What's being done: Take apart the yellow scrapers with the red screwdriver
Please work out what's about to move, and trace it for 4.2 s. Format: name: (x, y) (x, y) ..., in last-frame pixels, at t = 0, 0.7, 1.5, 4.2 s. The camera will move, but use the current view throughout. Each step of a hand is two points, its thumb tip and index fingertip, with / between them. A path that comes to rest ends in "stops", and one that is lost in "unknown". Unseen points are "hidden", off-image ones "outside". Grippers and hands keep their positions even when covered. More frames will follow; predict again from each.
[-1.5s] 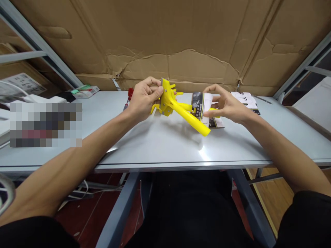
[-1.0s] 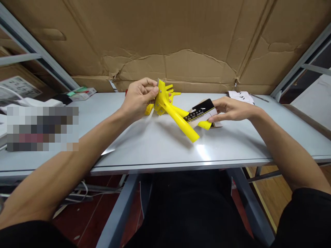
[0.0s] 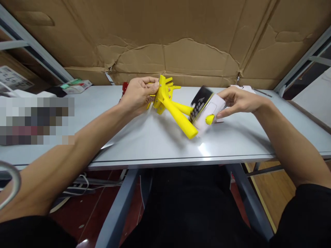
black and white packaging card: (208, 108) (235, 71) (208, 111) (243, 93)
right hand: (220, 121)/(210, 114) (234, 72)/(243, 65) (212, 118)/(212, 104) (234, 95)/(255, 80)

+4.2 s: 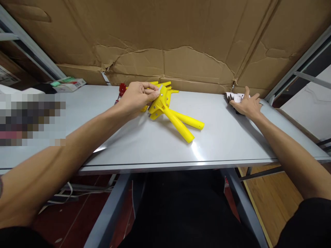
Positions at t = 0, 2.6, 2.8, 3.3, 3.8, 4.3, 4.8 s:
yellow scraper: hidden hidden hidden (205, 89) (197, 111) (195, 112) (193, 104)
right hand: (229, 101)/(248, 89) (222, 96)/(230, 88) (189, 109)/(189, 95) (200, 101)/(198, 95) (192, 101)/(189, 103) (193, 101)/(190, 100) (195, 99)/(196, 94)

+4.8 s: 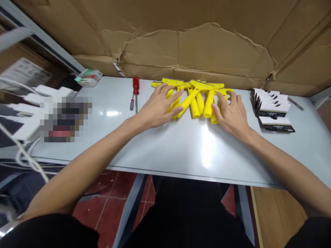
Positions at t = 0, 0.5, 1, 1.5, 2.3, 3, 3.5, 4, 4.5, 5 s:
yellow scraper: (159, 92) (162, 95) (160, 103) (165, 109) (146, 141) (167, 142) (166, 136) (171, 146) (173, 143) (173, 140)
yellow scraper: hidden (172, 93) (172, 93) (173, 94) (197, 97) (171, 119) (170, 118) (169, 111) stops
yellow scraper: hidden (182, 94) (182, 94) (182, 94) (182, 94) (182, 94) (182, 94) (180, 93) (172, 104) (172, 104)
yellow scraper: (188, 100) (188, 100) (188, 100) (188, 100) (188, 100) (188, 100) (188, 100) (188, 100) (193, 92) (190, 90)
yellow scraper: hidden (218, 102) (215, 95) (217, 102) stops
left hand: (186, 108)/(186, 91) (180, 116)/(180, 99) (172, 116)/(172, 97) (179, 128)/(176, 110) (145, 142)/(150, 128) (167, 138)/(167, 132) (164, 161)/(168, 144) (180, 147)/(186, 133) (174, 143)/(190, 134) (178, 145)/(190, 117)
right hand: (213, 103)/(215, 92) (205, 117)/(205, 103) (207, 112)/(204, 103) (181, 117)/(176, 106) (221, 117)/(213, 107) (190, 142)/(182, 133) (183, 143)/(177, 130) (185, 103)/(183, 101) (194, 102)/(196, 94) (206, 108)/(200, 94)

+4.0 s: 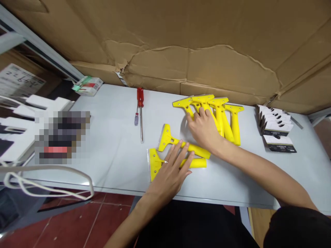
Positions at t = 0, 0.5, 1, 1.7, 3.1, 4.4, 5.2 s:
yellow scraper: (177, 164) (179, 161) (179, 157) (183, 167) (179, 175) (174, 190) (193, 188)
yellow scraper: (184, 145) (184, 145) (184, 145) (201, 156) (193, 164) (184, 177) (205, 182)
yellow scraper: (189, 112) (181, 123) (181, 123) hidden (187, 145) (182, 159) (207, 164)
yellow scraper: (207, 109) (202, 111) (203, 112) (188, 129) (187, 134) (180, 147) (212, 153)
yellow scraper: (201, 115) (201, 115) (201, 115) (201, 115) (213, 125) (187, 118) (177, 117)
yellow scraper: (210, 116) (210, 116) (210, 116) (210, 116) (221, 122) (191, 110) (184, 109)
yellow scraper: (219, 117) (219, 117) (219, 117) (219, 117) (229, 119) (196, 107) (190, 106)
yellow scraper: (226, 124) (226, 124) (226, 124) (226, 124) hidden (200, 103) (194, 101)
yellow scraper: (235, 123) (235, 123) (235, 123) (235, 123) (244, 119) (200, 99) (193, 98)
left hand: (188, 167)/(195, 153) (181, 163)/(198, 155) (184, 163)/(198, 136) (189, 173)/(199, 139) (194, 184)/(204, 146) (185, 211)/(196, 161) (201, 211)/(219, 171)
right hand: (193, 121)/(191, 117) (203, 121)/(204, 111) (216, 130)/(212, 119) (193, 135)/(189, 130) (220, 138)/(229, 116) (201, 121)/(191, 103) (191, 118)/(185, 99)

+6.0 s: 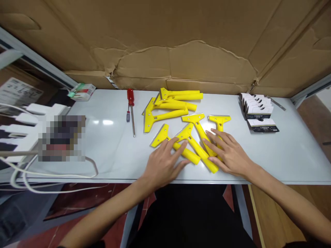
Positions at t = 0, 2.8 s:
red screwdriver: (132, 108) (202, 83)
yellow scraper: (177, 146) (163, 153)
yellow scraper: (201, 132) (206, 136)
yellow scraper: (220, 131) (208, 145)
left hand: (184, 155)/(184, 142) (171, 139)/(167, 141)
right hand: (208, 157)/(204, 139) (189, 56)/(199, 74)

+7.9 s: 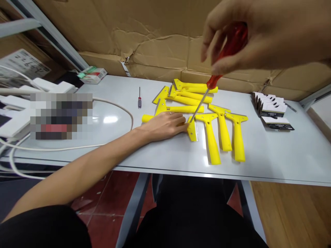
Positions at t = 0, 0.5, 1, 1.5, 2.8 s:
red screwdriver: hidden (220, 78) (234, 84) (228, 86) (225, 88)

